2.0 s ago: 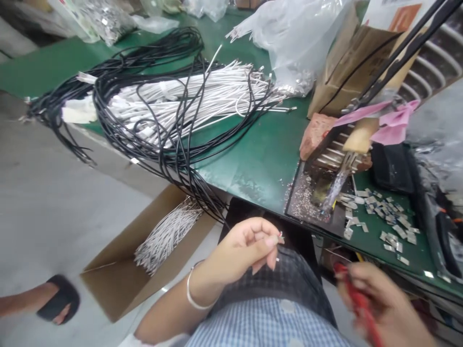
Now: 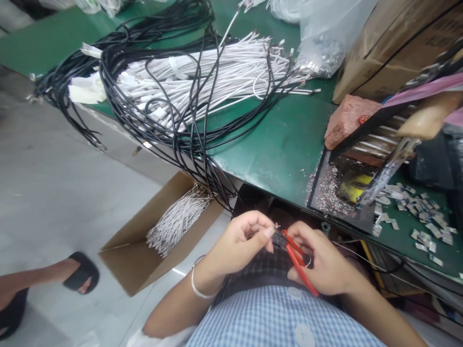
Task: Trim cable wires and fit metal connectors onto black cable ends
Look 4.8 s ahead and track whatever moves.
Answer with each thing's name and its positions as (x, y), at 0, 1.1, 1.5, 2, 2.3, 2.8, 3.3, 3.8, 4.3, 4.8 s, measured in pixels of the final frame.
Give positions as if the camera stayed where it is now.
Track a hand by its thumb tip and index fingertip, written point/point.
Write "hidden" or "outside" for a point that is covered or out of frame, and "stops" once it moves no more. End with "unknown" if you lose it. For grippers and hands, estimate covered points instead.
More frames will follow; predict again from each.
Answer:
red-handled scissors: (294, 254) (305, 255) (305, 252) (302, 253) (303, 249) (305, 249) (307, 248) (308, 246) (306, 249) (305, 250)
black cable with stripped end: (230, 210) (236, 209) (236, 215) (235, 216) (238, 214) stops
left hand: (280, 230)/(273, 235) (288, 232)/(279, 233) (288, 243)/(285, 240) (286, 243)/(288, 243) (285, 240)/(289, 248) (289, 243)/(292, 248) (286, 243)/(291, 259) (288, 244)/(291, 255) (285, 245)/(288, 255) (284, 243)/(290, 246)
right hand: (284, 276)/(288, 251) (290, 277)/(298, 253) (291, 270)/(297, 244) (289, 257)/(294, 246) (286, 263)/(296, 244) (293, 250)/(298, 245) (291, 251)/(300, 243) (290, 251)/(300, 236) (299, 251)/(304, 247) (292, 252)/(301, 246)

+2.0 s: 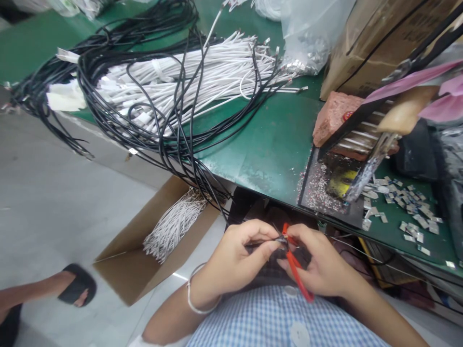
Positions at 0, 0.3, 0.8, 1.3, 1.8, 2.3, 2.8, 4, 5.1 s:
red-handled scissors: (291, 254) (291, 251) (293, 250) (295, 249) (295, 247) (295, 249) (294, 251) (279, 252) (286, 260)
left hand: (277, 244)/(280, 244) (276, 241)/(280, 249) (280, 244)/(283, 249) (278, 244)/(282, 260) (279, 245)/(283, 256) (276, 246)/(280, 256) (275, 245)/(281, 247) (265, 234)/(265, 247) (263, 243)/(261, 245)
right hand: (282, 258)/(286, 246) (279, 264)/(288, 244) (286, 250)/(290, 245) (284, 251)/(292, 243) (282, 252)/(292, 236) (292, 251)/(296, 246) (286, 252)/(293, 246) (261, 266)/(270, 248) (279, 254)/(295, 270)

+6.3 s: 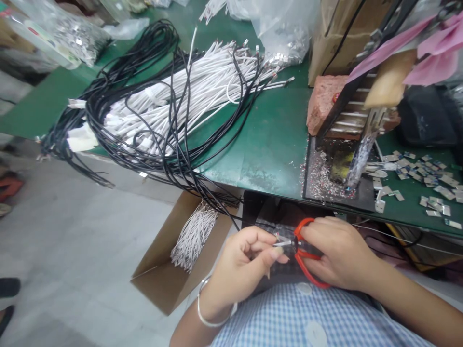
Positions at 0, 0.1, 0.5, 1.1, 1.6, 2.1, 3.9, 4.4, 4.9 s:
red-handled scissors: (301, 248) (301, 248) (292, 248) (251, 240) (295, 244) (318, 248) (310, 249) (312, 247) (320, 246)
black cable with stripped end: (235, 225) (233, 225) (229, 220) (216, 214) (226, 213) (228, 212) hidden (220, 202) (189, 202)
left hand: (284, 250)/(275, 249) (284, 249)/(275, 248) (273, 240)/(265, 241) (231, 228)/(226, 233) (249, 230)/(249, 231) (259, 219)/(255, 213) unknown
right hand: (299, 246)/(309, 250) (300, 243)/(309, 249) (290, 248)/(301, 255) (249, 240)/(256, 242) (281, 246)/(301, 247) (304, 245)/(322, 250) (300, 248)/(315, 253) (300, 243)/(314, 249) (309, 243)/(325, 248)

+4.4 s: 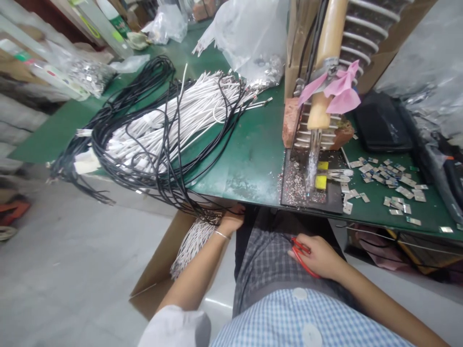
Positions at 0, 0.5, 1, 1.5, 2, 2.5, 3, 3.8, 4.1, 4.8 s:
red-handled scissors: (300, 253) (308, 252) (321, 270) (326, 262) (310, 267) (291, 260) (281, 263) (345, 281) (343, 263) (323, 248)
black cable with stripped end: (213, 213) (184, 215) (227, 238) (235, 234) (234, 231) (218, 221) (188, 254) (240, 245) (244, 239) (246, 235)
left hand: (248, 208)/(246, 203) (218, 199)/(213, 196) (267, 258)/(277, 259) (285, 254)/(290, 260) (279, 252)/(289, 257) (241, 239)/(246, 243) (149, 261)/(140, 264) (300, 265)/(300, 275) (304, 261)/(302, 270) (305, 262)/(305, 274)
right hand: (289, 250)/(302, 255) (297, 249)/(313, 253) (300, 273)/(312, 269) (302, 258)/(302, 259) (294, 263)/(304, 270) (286, 253)/(294, 262) (269, 258)/(287, 267) (325, 286)/(322, 273) (328, 280)/(322, 259) (314, 251)/(308, 258)

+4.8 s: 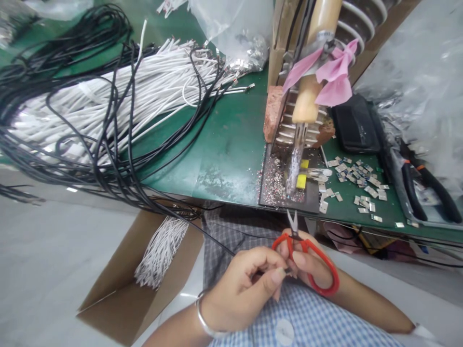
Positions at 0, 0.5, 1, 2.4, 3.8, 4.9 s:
red-handled scissors: (301, 253) (295, 256) (295, 251) (281, 264) (280, 248) (279, 273)
black cable with stripped end: (220, 244) (221, 244) (219, 243) (207, 237) (195, 222) (193, 239)
left hand: (283, 272)/(283, 282) (284, 283)/(288, 293) (271, 278)/(280, 249) (253, 254)/(249, 229) (224, 233)/(220, 225) (236, 247)/(241, 254)
right hand: (293, 258)/(286, 263) (290, 267)/(284, 269) (294, 256)/(283, 257) (266, 263)/(286, 267) (265, 250)/(284, 250) (263, 290)/(282, 275)

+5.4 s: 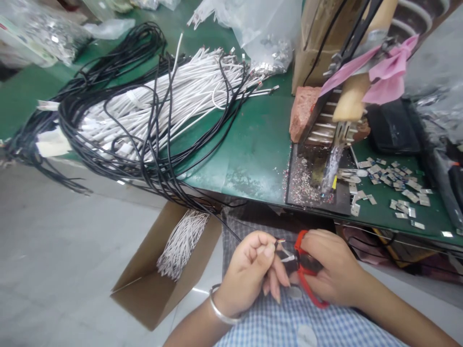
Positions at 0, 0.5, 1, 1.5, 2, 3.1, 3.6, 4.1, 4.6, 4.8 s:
red-handled scissors: (302, 263) (307, 260) (314, 266) (317, 271) (323, 272) (323, 287) (312, 277) (322, 281) (311, 276) (308, 272)
black cable with stripped end: (231, 230) (236, 230) (235, 232) (241, 235) (240, 235) (236, 233) stops
left hand: (271, 243)/(276, 252) (282, 247)/(282, 254) (281, 252)/(284, 260) (286, 272)/(292, 279) (284, 267)/(289, 270) (278, 259)/(281, 258) (275, 256)/(280, 257) (274, 253)/(277, 254) (275, 252)/(278, 262) (277, 254)/(279, 261)
right hand: (288, 268)/(305, 265) (292, 268)/(311, 265) (298, 274)/(313, 267) (303, 303)/(308, 269) (313, 303)/(316, 274) (316, 303)/(320, 304) (291, 287)/(319, 290) (319, 306)/(321, 287) (298, 300)/(317, 280) (299, 295)/(312, 276)

